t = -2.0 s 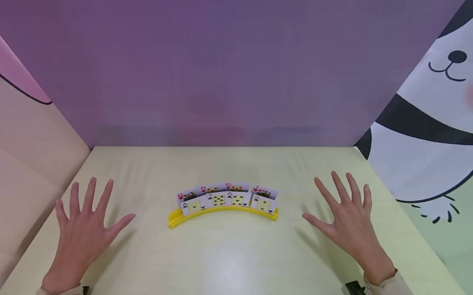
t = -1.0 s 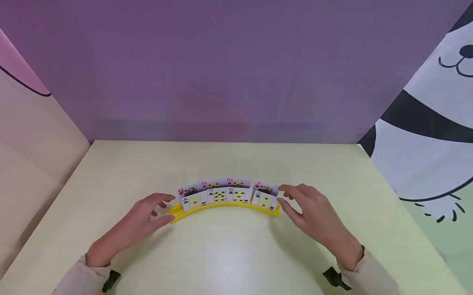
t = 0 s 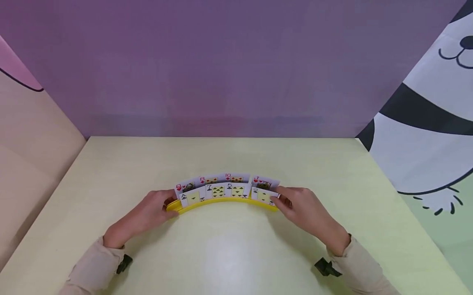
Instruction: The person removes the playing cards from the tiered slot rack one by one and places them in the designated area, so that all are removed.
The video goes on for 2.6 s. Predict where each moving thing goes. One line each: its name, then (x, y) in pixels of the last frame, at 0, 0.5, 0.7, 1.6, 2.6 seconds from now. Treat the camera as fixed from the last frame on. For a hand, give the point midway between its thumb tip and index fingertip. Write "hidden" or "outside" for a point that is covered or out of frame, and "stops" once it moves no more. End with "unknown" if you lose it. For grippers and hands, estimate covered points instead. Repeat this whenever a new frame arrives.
two of spades playing card: (265, 197) (263, 196) (259, 198) (293, 151) (284, 158)
right hand: (281, 198) (281, 199) (278, 199) (308, 148) (295, 154)

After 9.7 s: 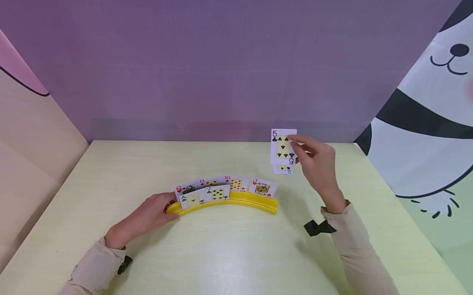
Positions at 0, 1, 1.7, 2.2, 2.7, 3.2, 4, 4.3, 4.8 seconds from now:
five of clubs playing card: (284, 147) (299, 151) (301, 162) (300, 164) (300, 166) (299, 165) (299, 165) stops
right hand: (297, 142) (313, 150) (314, 165) (312, 167) (307, 168) (306, 168) (305, 168) (306, 166) (298, 159)

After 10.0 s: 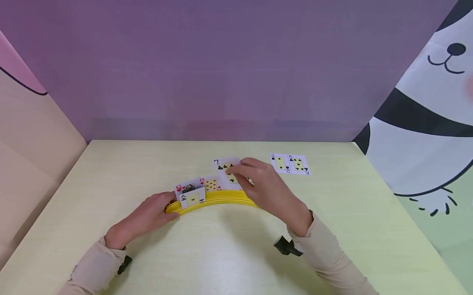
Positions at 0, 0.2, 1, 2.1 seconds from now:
seven of clubs playing card: (231, 174) (236, 165) (271, 147) (305, 146)
right hand: (241, 175) (245, 168) (279, 149) (314, 145)

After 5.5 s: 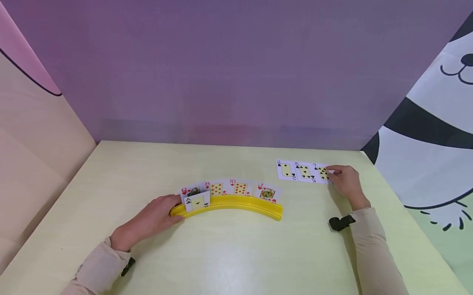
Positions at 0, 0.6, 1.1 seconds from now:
right hand: (333, 170) (330, 162) (321, 154)

